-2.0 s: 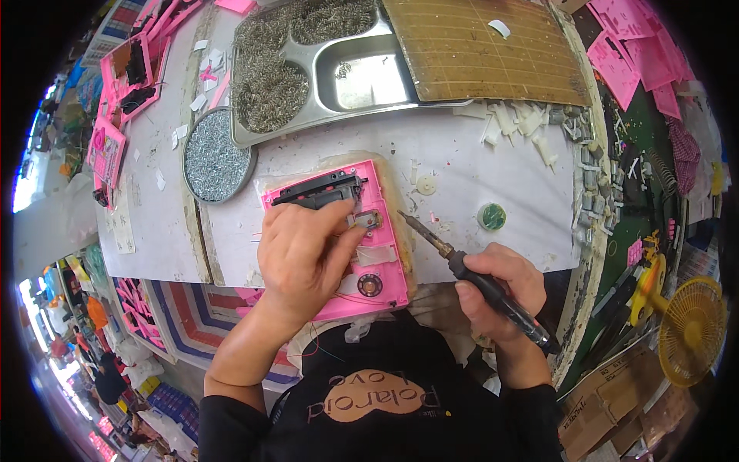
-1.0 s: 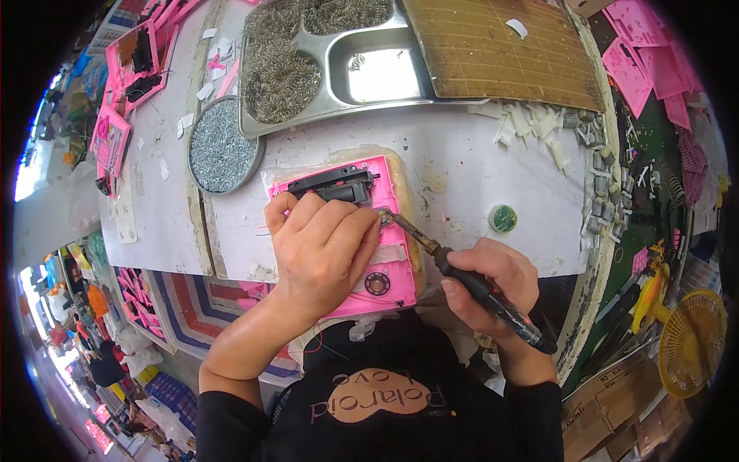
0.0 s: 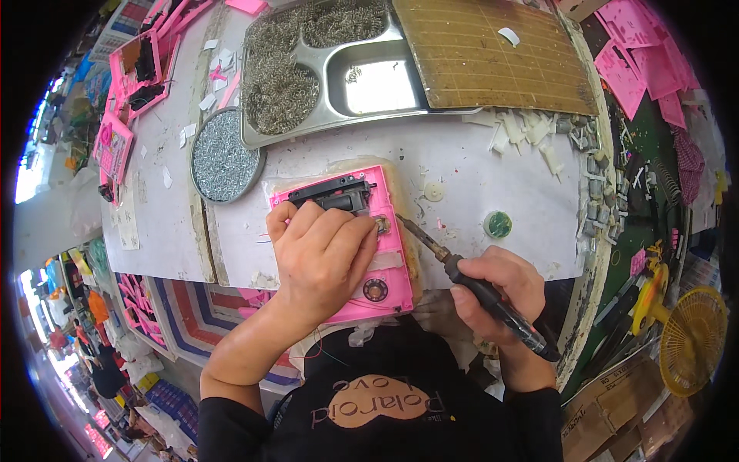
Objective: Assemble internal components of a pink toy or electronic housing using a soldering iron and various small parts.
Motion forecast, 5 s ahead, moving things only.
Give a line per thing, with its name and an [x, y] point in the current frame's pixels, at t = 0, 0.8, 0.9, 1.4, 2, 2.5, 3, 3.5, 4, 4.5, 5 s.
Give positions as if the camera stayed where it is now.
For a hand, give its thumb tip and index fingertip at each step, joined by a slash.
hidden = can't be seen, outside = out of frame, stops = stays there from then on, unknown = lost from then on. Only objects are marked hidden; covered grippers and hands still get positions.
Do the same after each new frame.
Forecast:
black soldering iron: [476, 285] [486, 280] [485, 277] [417, 221] [366, 194] [437, 226] [421, 286] [416, 283] [418, 283] [423, 284] [422, 278]
left hand: [365, 231]/[366, 224] [323, 244]/[296, 205] [302, 247]/[286, 220] [335, 226]/[330, 220] [330, 225]/[328, 218] [333, 234]/[325, 231] stops
right hand: [452, 287]/[464, 262] [466, 285]/[483, 259] [463, 279]/[481, 254] [384, 250]/[390, 183] [345, 212]/[324, 153] [407, 241]/[419, 203] [408, 285]/[397, 271] [402, 279]/[391, 266] [412, 273]/[389, 269] [415, 276]/[397, 268] [415, 272]/[398, 262]

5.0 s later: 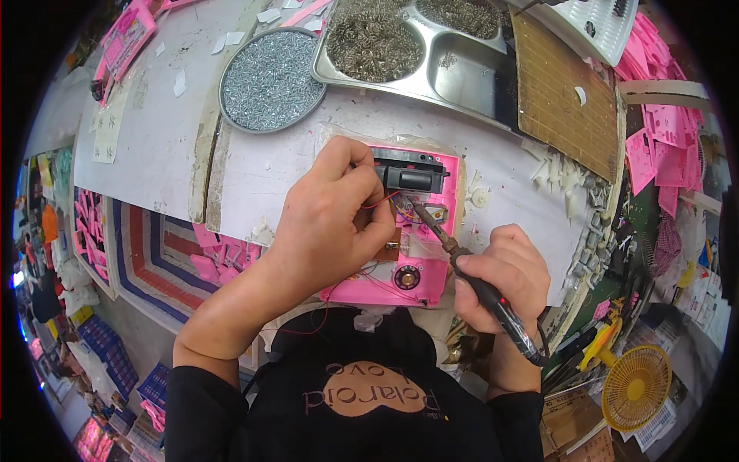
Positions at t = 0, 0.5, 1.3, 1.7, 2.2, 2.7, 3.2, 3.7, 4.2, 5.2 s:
black soldering iron: [473, 277] [468, 270] [468, 269] [471, 272] [487, 288] [515, 288] [481, 239] [459, 229] [533, 288] [491, 309]
left hand: [374, 206]/[370, 201] [374, 201]/[372, 197] [375, 200]/[373, 196] [377, 201]/[373, 196] [378, 201]/[371, 197] [391, 222]/[390, 198] [409, 237]/[407, 228] [409, 238]/[411, 225] [391, 256]/[394, 247] [387, 261]/[391, 253]
right hand: [458, 269]/[463, 257] [452, 261]/[455, 248] [450, 260]/[455, 248] [456, 265]/[459, 253] [470, 279]/[481, 268] [501, 288]/[520, 276] [445, 251]/[471, 210] [431, 234]/[447, 191] [506, 303]/[538, 276] [468, 314]/[474, 294]

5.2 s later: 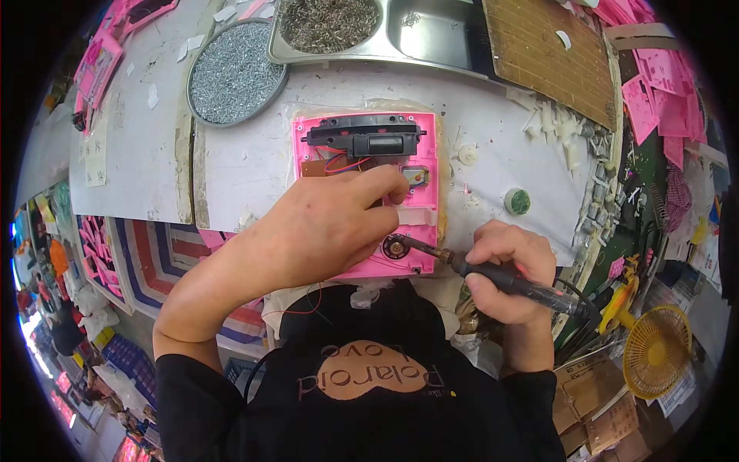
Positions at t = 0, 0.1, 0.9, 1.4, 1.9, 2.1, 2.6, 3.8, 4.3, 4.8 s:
black soldering iron: [491, 274] [491, 273] [508, 279] [501, 279] [491, 280] [492, 278] [493, 278] [662, 271] hidden hidden
left hand: [375, 233]/[377, 224] [375, 234]/[378, 225] [374, 235]/[379, 225] [377, 238]/[385, 229] [377, 238]/[385, 230] [377, 241]/[385, 231] [381, 241]/[388, 231] [360, 236]/[372, 225] [363, 242]/[384, 224] [388, 228]/[403, 183]
right hand: [468, 281]/[470, 259] [465, 280]/[470, 258] [486, 281]/[496, 261] [483, 284]/[492, 264] [468, 288]/[475, 263] [470, 285]/[476, 263] [469, 284]/[477, 261] [666, 249]/[665, 251] [520, 220]/[527, 210] [423, 179]/[440, 181]

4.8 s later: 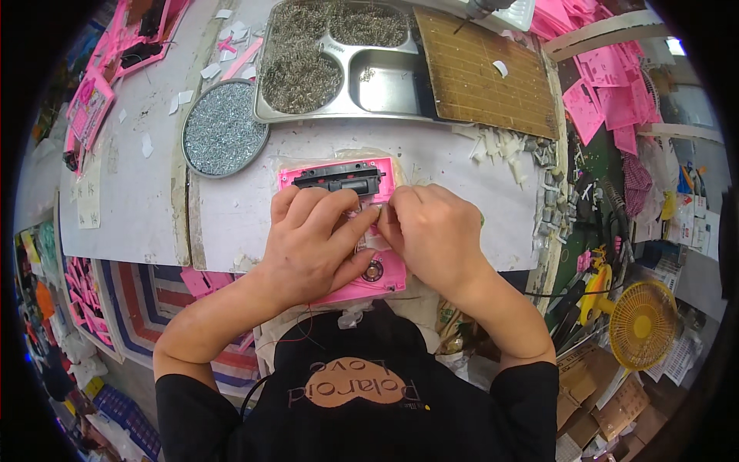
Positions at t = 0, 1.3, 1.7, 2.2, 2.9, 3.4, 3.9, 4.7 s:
pink plastic back cover: hidden [589, 104] [614, 110] [411, 140] [342, 232] stops
left hand: [363, 257]/[371, 217] [361, 209]/[369, 198] [364, 202]/[376, 191] [389, 213]/[402, 171] [315, 266]/[281, 206] [292, 275]/[287, 238] [226, 144]/[223, 145] [285, 199]/[274, 200]
right hand: [388, 212]/[401, 211] [563, 114]/[568, 108] [601, 120]/[607, 114] [485, 231]/[491, 166] [388, 269]/[380, 228] [391, 267]/[379, 236] [242, 117]/[243, 114] [396, 163]/[397, 156]

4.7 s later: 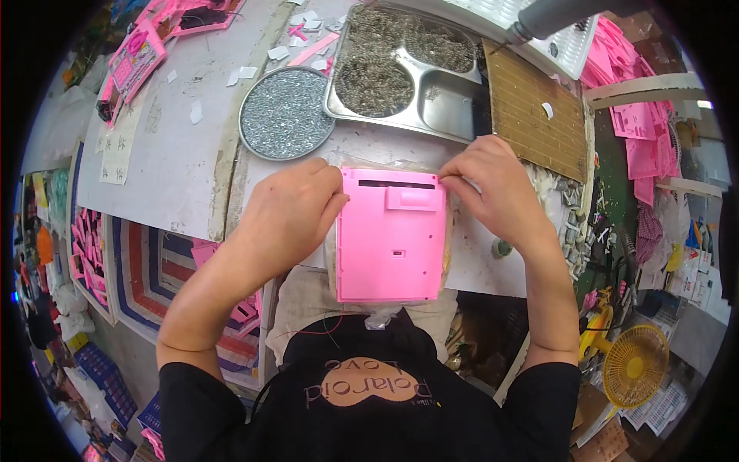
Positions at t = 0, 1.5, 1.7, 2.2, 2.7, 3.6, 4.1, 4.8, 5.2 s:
gray electric screwdriver: [560, 15] hidden hidden hidden [536, 61] [610, 349] [591, 308] [543, 363] [565, 378]
left hand: [342, 195]/[331, 194] [403, 273]/[412, 266] [407, 283]/[415, 275] [366, 233]/[376, 227] [280, 137]/[275, 133] [402, 293]/[410, 283] [297, 122]/[293, 119] [385, 264]/[384, 259] [394, 268]/[388, 262]
right hand: [450, 183]/[451, 176] [430, 240]/[434, 230] [432, 244]/[430, 228] [486, 207]/[492, 189] [558, 5]/outside [516, 384]/[543, 336] [524, 319]/[535, 268] [456, 348]/[477, 332] [485, 362]/[504, 342]

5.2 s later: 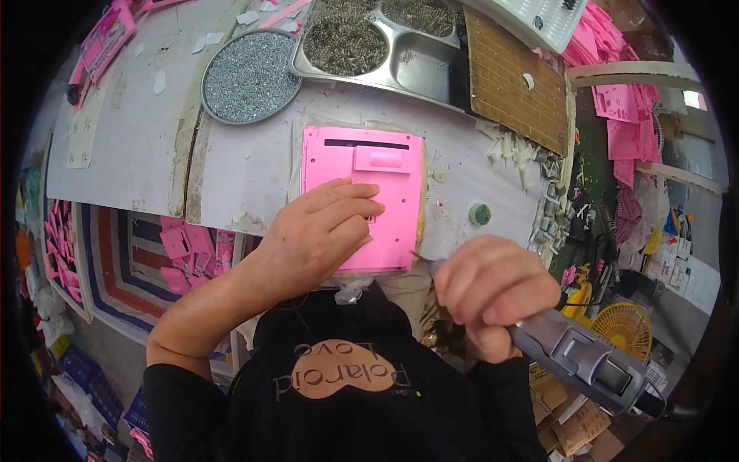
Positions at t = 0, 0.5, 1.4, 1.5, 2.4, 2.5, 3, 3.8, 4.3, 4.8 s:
gray electric screwdriver: [566, 352] [546, 277] [574, 125] [623, 172] [467, 79] [423, 41] [429, 58] [463, 246] [433, 307] [392, 303]
left hand: [364, 237]/[357, 230] [363, 246]/[362, 235] [366, 244]/[367, 233] [365, 242]/[366, 228] [281, 199]/[263, 190] [286, 200]/[266, 192] [346, 246]/[330, 239] [321, 238]/[310, 226] [325, 257]/[315, 241] [259, 217]/[241, 222]
right hand: [473, 337]/[493, 314] [419, 240]/[445, 230] [462, 111]/[470, 90] [571, 226]/[559, 145] [330, 124]/[347, 77] [316, 73]/[326, 46] [285, 97]/[313, 82] [331, 315]/[340, 234] [311, 334]/[317, 265] [276, 298]/[307, 238]

